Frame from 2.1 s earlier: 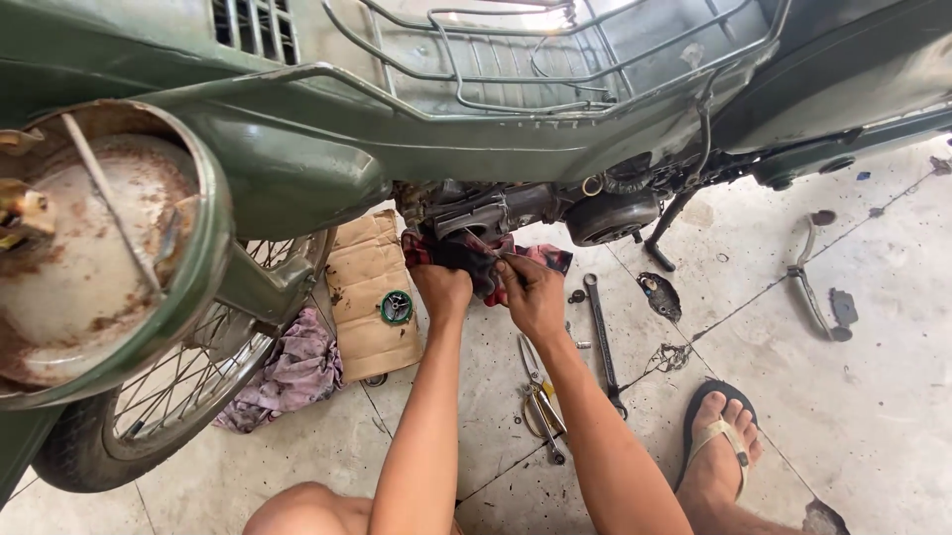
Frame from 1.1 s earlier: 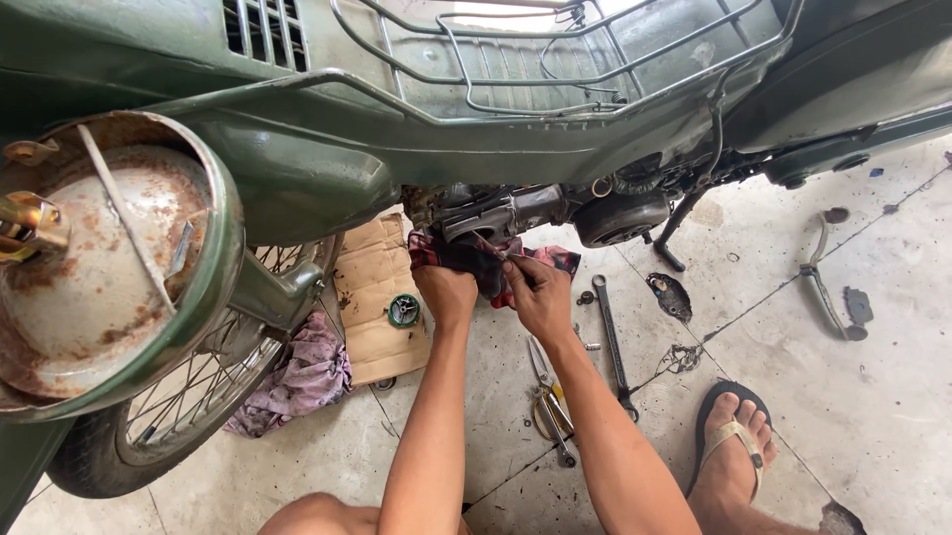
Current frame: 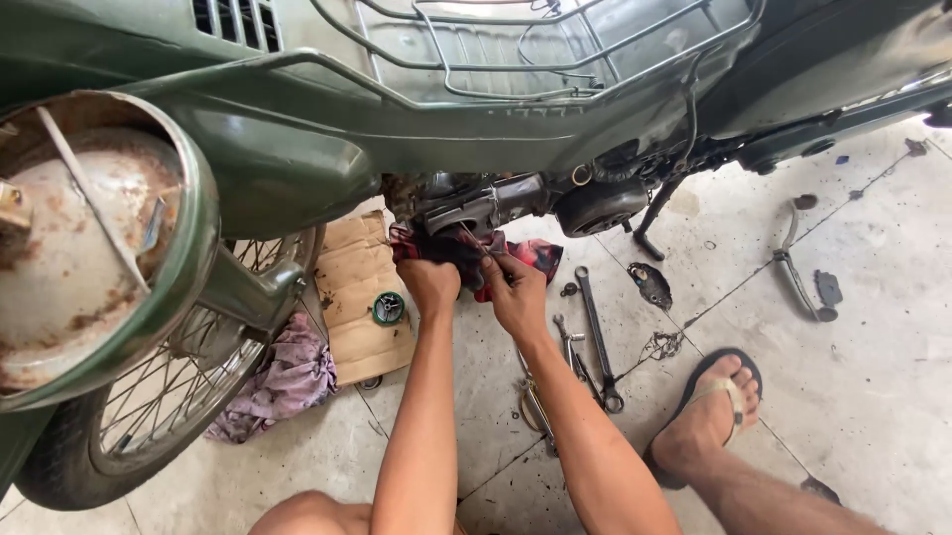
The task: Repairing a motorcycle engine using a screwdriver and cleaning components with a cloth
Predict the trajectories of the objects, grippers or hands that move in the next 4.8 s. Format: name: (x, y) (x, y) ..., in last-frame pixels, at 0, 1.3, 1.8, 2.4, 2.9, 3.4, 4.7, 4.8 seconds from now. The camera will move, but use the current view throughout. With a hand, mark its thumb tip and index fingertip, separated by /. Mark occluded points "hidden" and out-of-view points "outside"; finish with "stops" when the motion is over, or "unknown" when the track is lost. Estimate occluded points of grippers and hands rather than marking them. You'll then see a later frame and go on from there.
red and black cloth: (467, 259) (443, 233) (441, 246) (444, 248) (463, 247) (471, 264) (427, 277) (418, 277)
thin metal screwdriver: (478, 242) (505, 234) (517, 224) (516, 228) (518, 251) (529, 248) hidden hidden
left hand: (441, 272)/(419, 254) (494, 231)/(508, 230) (495, 220)/(503, 224) (498, 242)/(487, 233) (508, 230)/(491, 219) (511, 245)/(501, 238) (478, 242)/(473, 241) (469, 243)/(462, 241)
right hand: (481, 261)/(474, 272) (508, 242)/(502, 245) (515, 246)/(503, 247) (520, 240)/(508, 240) (524, 273)/(511, 271) (535, 267)/(522, 270) (497, 269)/(508, 261) (501, 277)/(514, 268)

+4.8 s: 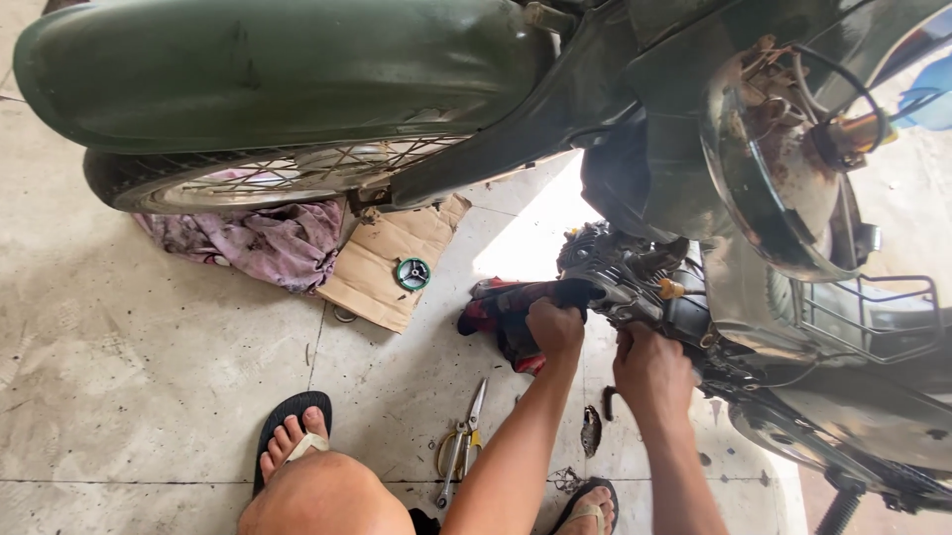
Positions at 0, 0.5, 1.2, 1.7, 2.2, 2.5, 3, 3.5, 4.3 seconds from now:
red and black cloth: (510, 314) (523, 318) (529, 323) (536, 322) (535, 318) (538, 319) (544, 322) (553, 319) (556, 312)
thin metal screwdriver: hidden (622, 336) (645, 341) (634, 344) (636, 343) (634, 344) (634, 344) (641, 348) (637, 330)
left hand: (569, 308)/(563, 304) (577, 312)/(583, 314) (591, 314)/(587, 304) (594, 317)/(592, 306) (586, 320)/(587, 308) (591, 329)/(586, 313) (593, 327)/(590, 316) (603, 323)/(599, 314) (597, 318)/(591, 308)
right hand: (620, 341)/(624, 340) (627, 350)/(619, 345) (649, 358)/(649, 350) (644, 360)/(637, 353) (638, 360)/(631, 355) (636, 360)/(626, 355) (634, 357)/(620, 354) (638, 368)/(625, 365) (636, 346)/(624, 343)

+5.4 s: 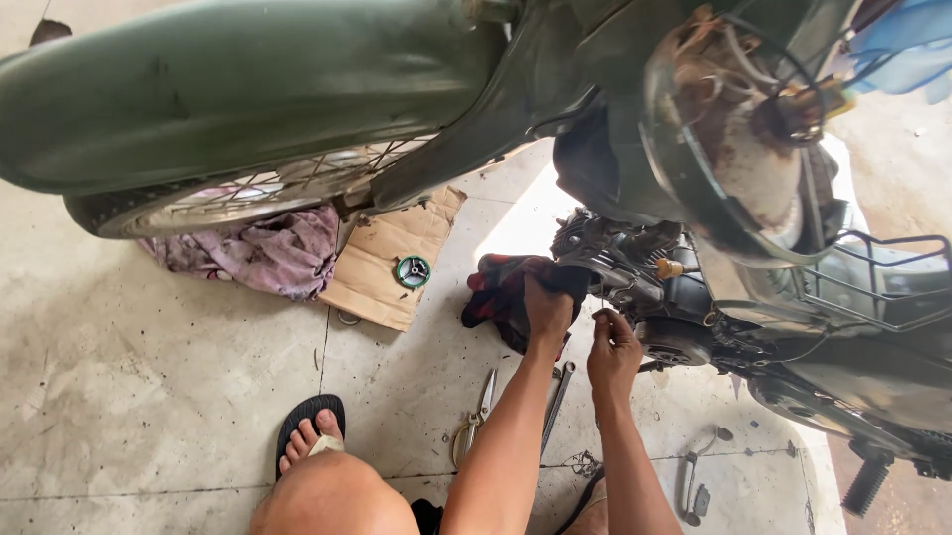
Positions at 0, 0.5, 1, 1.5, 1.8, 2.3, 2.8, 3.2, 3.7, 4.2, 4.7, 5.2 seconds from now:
red and black cloth: (507, 293) (494, 277) (492, 281) (495, 273) (496, 278) (496, 282) (492, 278) (490, 286) (493, 284) (497, 287) (503, 285) (507, 285)
thin metal screwdriver: (604, 302) (603, 293) (588, 294) (595, 285) (593, 283) (603, 291) (598, 295) (590, 305) (585, 304) (601, 307) (600, 297) (594, 300)
left hand: (563, 283)/(555, 267) (546, 273)/(542, 259) (542, 266)/(541, 255) (549, 267)/(546, 258) (551, 275)/(544, 260) (553, 277)/(550, 262) (552, 274)/(548, 255) (553, 279)/(548, 260) (554, 276)/(551, 263) (554, 281)/(552, 263) (556, 290)/(556, 261) (562, 283)/(568, 277)

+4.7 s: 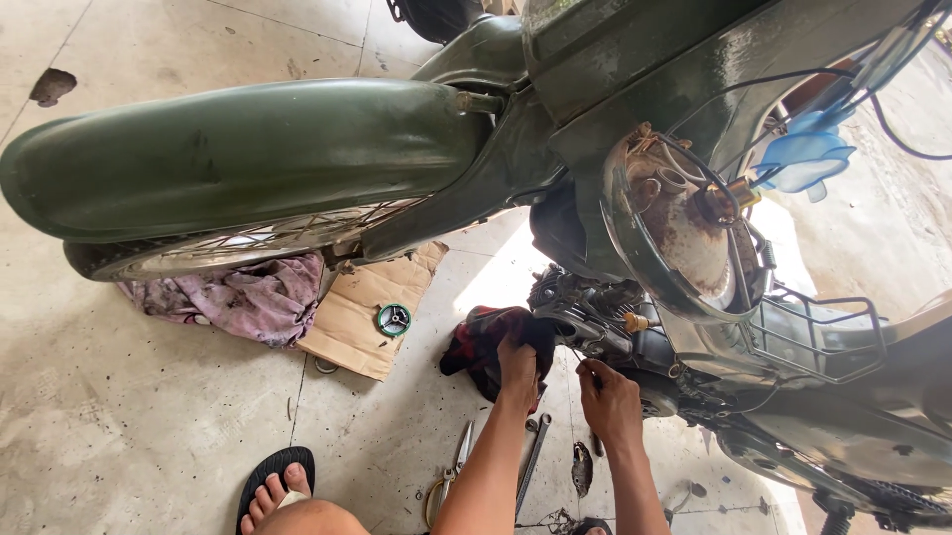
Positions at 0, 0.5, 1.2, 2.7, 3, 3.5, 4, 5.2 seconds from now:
red and black cloth: (483, 345) (487, 344) (491, 347) (484, 330) (484, 329) (484, 312) stops
thin metal screwdriver: (579, 357) (573, 359) (579, 364) (584, 351) (585, 353) (592, 335) (593, 333) (584, 341)
left hand: (536, 348)/(534, 319) (541, 341)/(546, 334) (551, 348)/(549, 355) (536, 340)/(533, 336) (544, 337)/(540, 339) (549, 300)/(543, 297) (546, 309)/(545, 303) (541, 321)/(542, 302)
right hand: (585, 373)/(582, 365) (578, 371)/(578, 366) (584, 377)/(584, 369) (584, 370)/(572, 369) (583, 367)/(569, 364) (598, 340)/(593, 340) (597, 351)/(593, 346) (584, 361)/(584, 352)

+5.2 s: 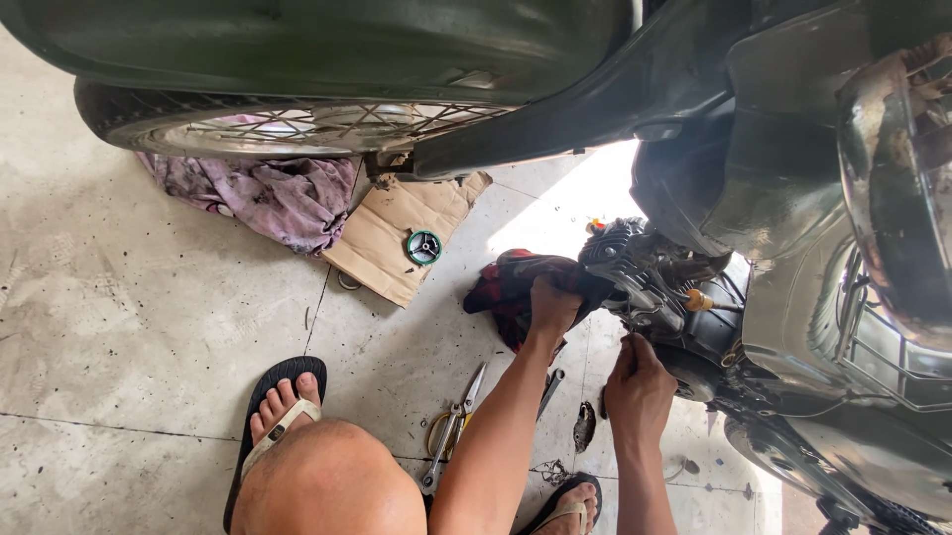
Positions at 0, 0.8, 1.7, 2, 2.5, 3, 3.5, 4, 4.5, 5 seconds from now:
red and black cloth: (518, 288) (519, 301) (548, 332) (552, 333) (548, 330) (546, 331) (548, 328) (543, 330) (538, 324) (528, 319)
thin metal screwdriver: (631, 325) hidden hidden hidden hidden hidden hidden hidden (616, 326) (604, 315)
left hand: (580, 298)/(583, 277) (570, 302)/(582, 283) (628, 368)/(615, 370) (627, 366)/(615, 375) (627, 370)/(613, 373) (631, 364)/(614, 374) (617, 362)/(612, 357) (609, 364)/(591, 374) (603, 350)/(594, 360) (597, 346)/(594, 353)
right hand: (629, 347)/(628, 337) (665, 360)/(657, 365) (645, 364)/(644, 358) (644, 372)/(638, 359) (649, 363)/(651, 350) (640, 352)/(639, 343) (641, 341)/(653, 368) (634, 355)/(631, 352) (622, 341)/(615, 335) (611, 328)/(607, 322)

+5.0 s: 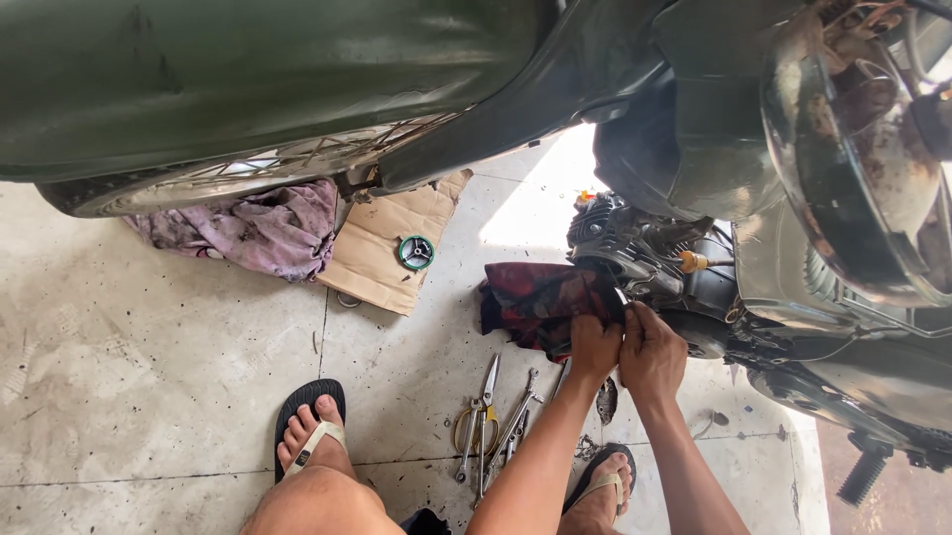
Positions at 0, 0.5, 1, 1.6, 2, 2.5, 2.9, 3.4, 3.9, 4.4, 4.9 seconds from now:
red and black cloth: (543, 302) (535, 308) (514, 313) (580, 356) (561, 373) (558, 382) (584, 408) (562, 488) (543, 434) (572, 432) (534, 382)
thin metal screwdriver: (623, 297) (624, 311) (629, 332) (526, 327) (618, 436) (632, 524) outside outside (663, 503) (703, 497) (703, 497)
small metal sprocket: hidden hidden (701, 393) (548, 369) outside stops
left hand: (615, 328)/(613, 336) (606, 332)/(611, 326) (518, 293)/(545, 305) (523, 367)/(540, 365) (527, 365)/(540, 361) (550, 368)/(554, 367) (561, 381)/(562, 361) (574, 381)/(591, 371) (541, 376)/(592, 392) (578, 400)/(574, 386) (566, 371)/(557, 373)
right hand: (631, 311)/(626, 304) (629, 317)/(623, 308) (617, 333)/(608, 328) (523, 329)/(522, 324) (605, 425)/(605, 417) (595, 483)/(593, 476) (586, 508)/(578, 499) (567, 504)/(560, 495) (603, 476)/(611, 461) (522, 488)/(530, 489) (532, 499)/(538, 504)

